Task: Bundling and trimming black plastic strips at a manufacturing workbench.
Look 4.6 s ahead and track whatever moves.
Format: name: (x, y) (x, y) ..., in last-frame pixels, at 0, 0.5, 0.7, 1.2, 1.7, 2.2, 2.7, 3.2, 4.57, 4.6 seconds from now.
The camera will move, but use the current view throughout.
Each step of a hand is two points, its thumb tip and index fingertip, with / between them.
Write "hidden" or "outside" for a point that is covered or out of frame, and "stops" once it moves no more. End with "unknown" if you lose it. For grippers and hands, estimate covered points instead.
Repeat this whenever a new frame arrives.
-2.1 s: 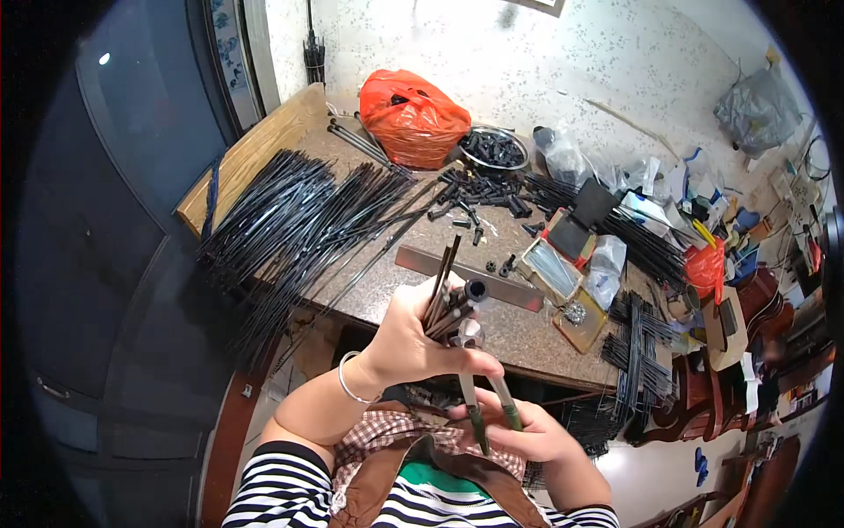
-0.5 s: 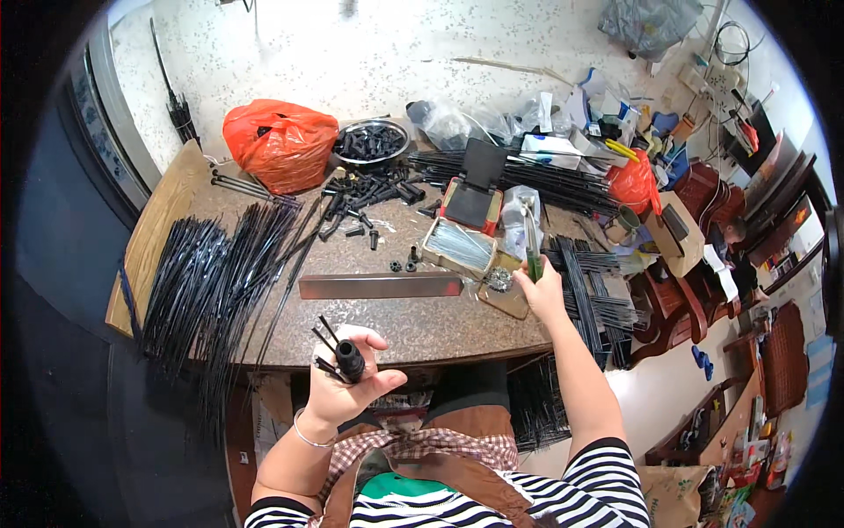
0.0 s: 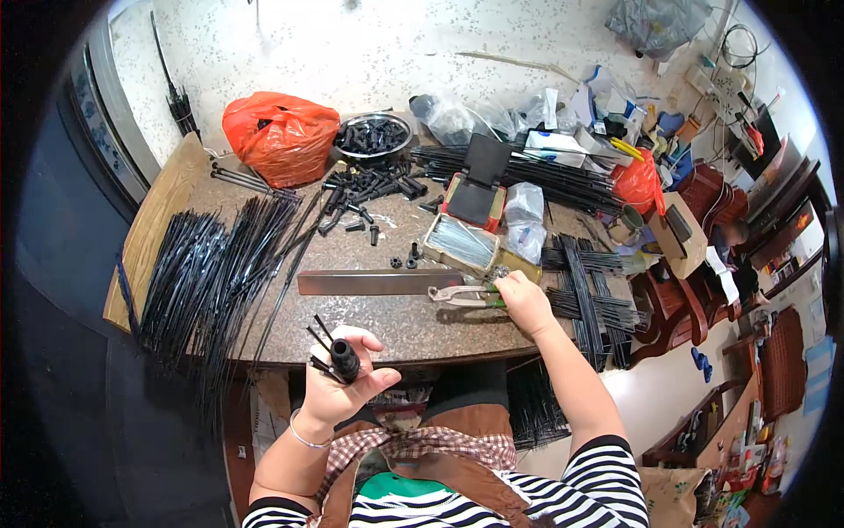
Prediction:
green-handled pincers: (467, 296) (472, 288) (519, 270) (531, 275) (509, 366) (469, 335) (483, 400) (461, 376) (435, 344) (425, 334)
black umbrella rib assembly with runner: (339, 359) (352, 352) (351, 363) (378, 398) (376, 506) (326, 460) (334, 427) (331, 428) (330, 436) (324, 442)
left hand: (403, 391)/(381, 361) (409, 378)/(392, 355) (408, 396)/(390, 372) (430, 425)/(415, 381) (427, 522)/(393, 447) (395, 507)/(382, 425) (391, 482)/(338, 378) (386, 480)/(339, 378) (382, 481)/(370, 411) (371, 478)/(359, 409)
right hand: (513, 308)/(507, 298) (516, 307)/(509, 291) (523, 296)/(529, 285) (484, 339)/(498, 324) (405, 460)/(433, 425) (391, 443)/(413, 409) (359, 459)/(377, 446) (359, 453)/(376, 433) (357, 453)/(369, 426) (364, 450)/(371, 427)

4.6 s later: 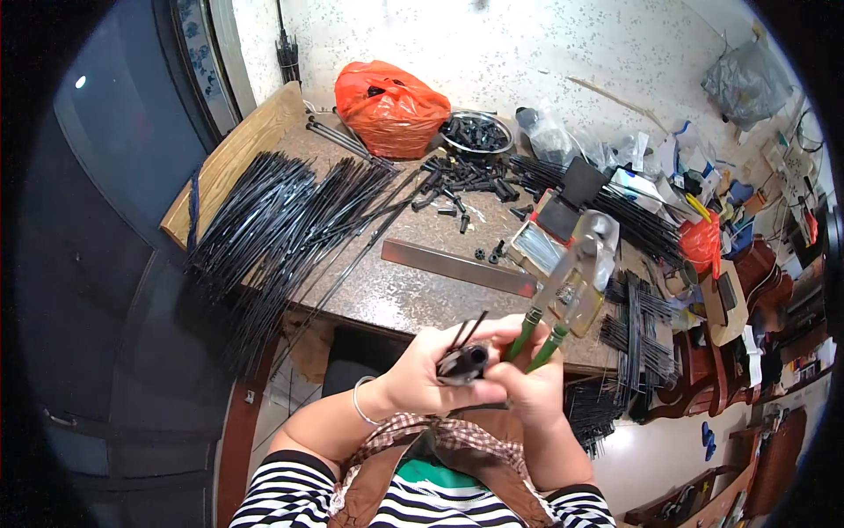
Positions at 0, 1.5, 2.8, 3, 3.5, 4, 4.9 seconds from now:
green-handled pincers: (561, 293) (481, 388) (528, 333) (530, 316) stops
black umbrella rib assembly with runner: (464, 362) (379, 339) (330, 389) (504, 412) (492, 391) (552, 289) (501, 383)
small black plastic notch cap: (480, 253) (480, 253) (480, 253) (480, 253) (480, 253) (480, 253) (477, 332)
left hand: (504, 403)/(509, 335) (461, 396)/(429, 371) (146, 309)/(182, 331) (329, 353)/(356, 368) (477, 386)/(470, 376) (554, 305)/(550, 284) (508, 363)/(527, 340)
right hand: (500, 376)/(515, 354) (466, 452)/(461, 410) (540, 404)/(558, 362) (706, 433)/(693, 376) (551, 386)/(544, 376) (602, 283)/(596, 279) (546, 388)/(540, 371)

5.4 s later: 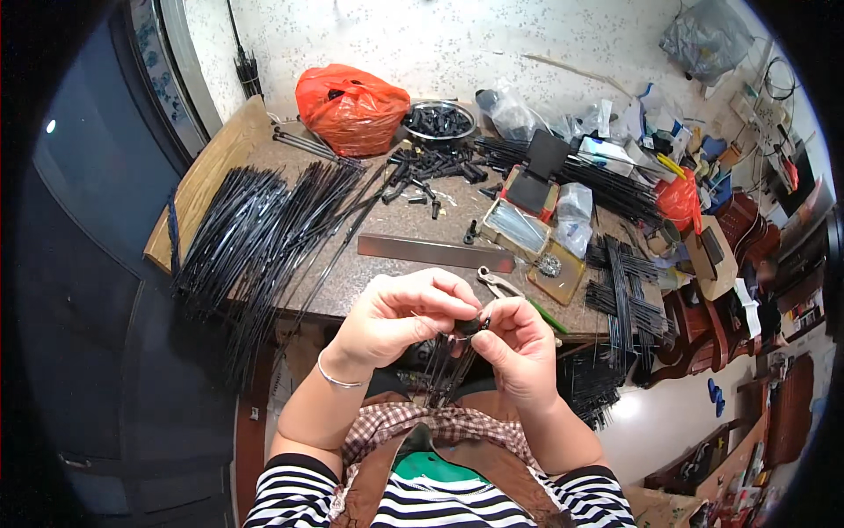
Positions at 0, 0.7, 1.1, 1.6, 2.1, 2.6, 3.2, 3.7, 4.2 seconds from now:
green-handled pincers: (517, 296) (517, 296) (517, 296) (517, 296) (517, 296) (516, 298) (476, 336) (454, 363) (470, 346)
black umbrella rib assembly with runner: (448, 356) (480, 303) (458, 334) (461, 371) (491, 311) (445, 308) (367, 315) (362, 325) (338, 343)
small black plastic notch cap: (467, 325) (504, 305) (482, 324) (445, 347) (415, 324) (421, 336) (387, 302) (391, 305) (407, 309)
left hand: (458, 343)/(473, 326) (481, 320)/(475, 307) (483, 368)/(464, 329) (467, 378)/(498, 364) (511, 334)/(507, 317) (486, 334)/(481, 328) (358, 290)/(410, 267) (406, 325)/(411, 279) (423, 394)/(375, 289)
right hand: (490, 352)/(497, 333) (504, 316)/(499, 288) (483, 357)/(480, 333) (479, 396)/(500, 300) (526, 337)/(538, 315) (546, 352)/(543, 316) (531, 404)/(536, 388) (483, 441)/(474, 408) (485, 417)/(480, 373)

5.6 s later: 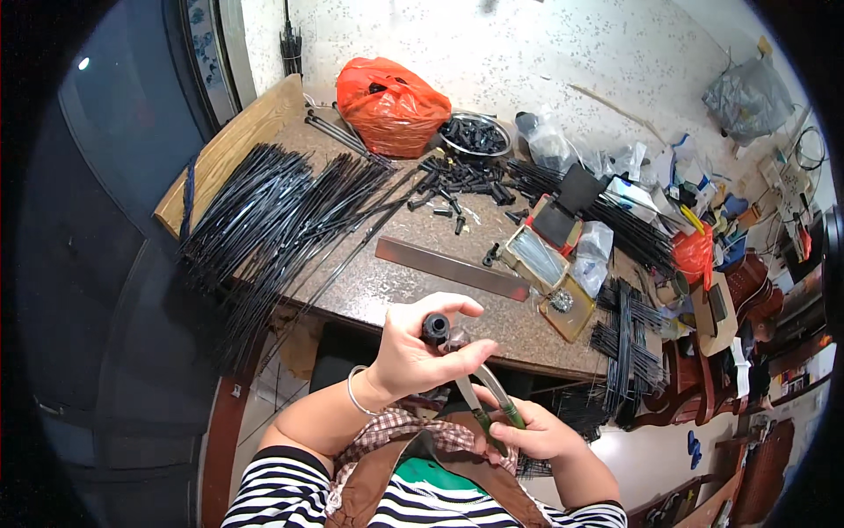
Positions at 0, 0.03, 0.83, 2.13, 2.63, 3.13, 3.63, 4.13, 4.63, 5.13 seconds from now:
green-handled pincers: (483, 392) (484, 389) (553, 270) (608, 279) (577, 314) (542, 328) (485, 392) (477, 379) (508, 328) (511, 310)
black umbrella rib assembly with runner: (435, 335) (442, 333) (504, 275) (523, 316) (484, 360) (420, 326) (420, 336) (396, 334) (410, 339) (542, 322)
small black plastic notch cap: (435, 326) (442, 324) (503, 271) (523, 311) (485, 353) (418, 319) (420, 330) (396, 327) (410, 333) (480, 272)
left hand: (493, 362)/(486, 323) (499, 358)/(493, 322) (547, 299)/(531, 263) (560, 341)/(554, 290) (541, 396)/(513, 318) (486, 372)/(475, 288) (478, 359)/(469, 328) (473, 366)/(456, 333) (471, 352)/(470, 313) (505, 303)/(484, 207)
right hand: (498, 442)/(476, 407) (499, 439)/(479, 407) (590, 296)/(589, 282) (564, 314)/(581, 305) (516, 374)/(541, 355) (527, 403)/(521, 389) (505, 450)/(481, 415) (484, 440)/(478, 389) (518, 395)/(520, 358) (545, 354)/(563, 323)

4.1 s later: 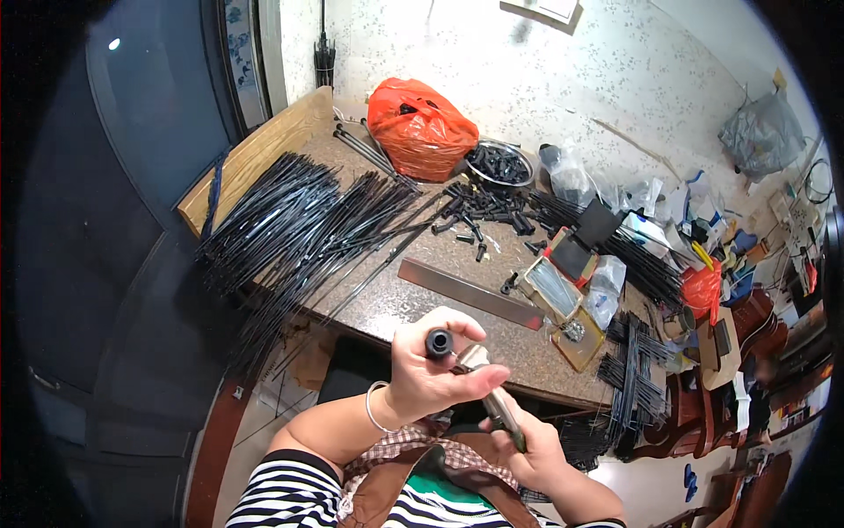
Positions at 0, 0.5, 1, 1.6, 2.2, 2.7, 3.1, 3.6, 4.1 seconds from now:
green-handled pincers: (493, 399) (524, 352) (525, 336) (515, 354) stops
black umbrella rib assembly with runner: (439, 348) (452, 354) (571, 344) (655, 217) (594, 226) hidden hidden hidden hidden
bunch of loose black umbrella ribs: hidden hidden hidden hidden hidden (319, 219) (383, 143) (492, 193) (543, 246)
small black plastic notch cap: (439, 342) (452, 348) (531, 298) hidden hidden hidden hidden hidden hidden
left hand: (506, 380)/(492, 351) (506, 368)/(506, 334) (549, 325)/(532, 244) (557, 417)/(583, 317) (420, 273)/(417, 267) (326, 268)/(316, 263) (374, 201)/(375, 195) (517, 234)/(510, 227) (430, 304)/(411, 305)
right hand: (502, 453)/(501, 405) (535, 413)/(538, 379) (558, 379)/(576, 350) (675, 278)/(683, 264) (644, 270)/(650, 253) (541, 358)/(542, 345) (518, 408)/(506, 395) (542, 420)/(539, 405) (516, 380)/(510, 359)

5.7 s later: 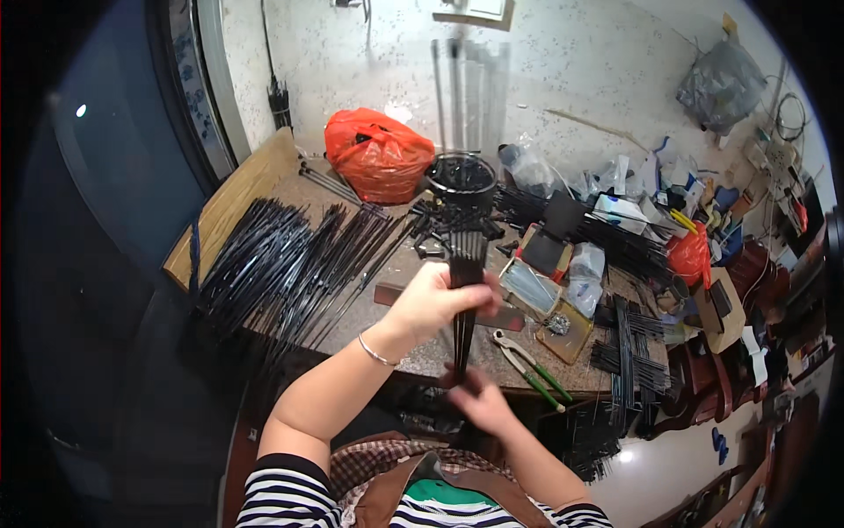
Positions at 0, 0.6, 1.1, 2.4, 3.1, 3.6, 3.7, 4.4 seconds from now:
bunch of loose black umbrella ribs: (467, 257) (438, 337) (445, 322) (480, 257) (560, 275) (490, 266) (460, 270) (440, 327)
left hand: (500, 311)/(504, 303) (448, 383)/(450, 353) (444, 380)/(463, 349) (442, 301)/(448, 312) (318, 166)/(337, 165) (490, 282)/(478, 296) (489, 302)/(495, 314) (452, 396)/(460, 384)
right hand: (470, 392)/(465, 371) (516, 269)/(471, 278) (483, 301)/(463, 314) (487, 323)/(480, 335) (555, 307)/(542, 319) (495, 324)/(484, 322) (474, 342)/(466, 337) (479, 260)/(455, 275)

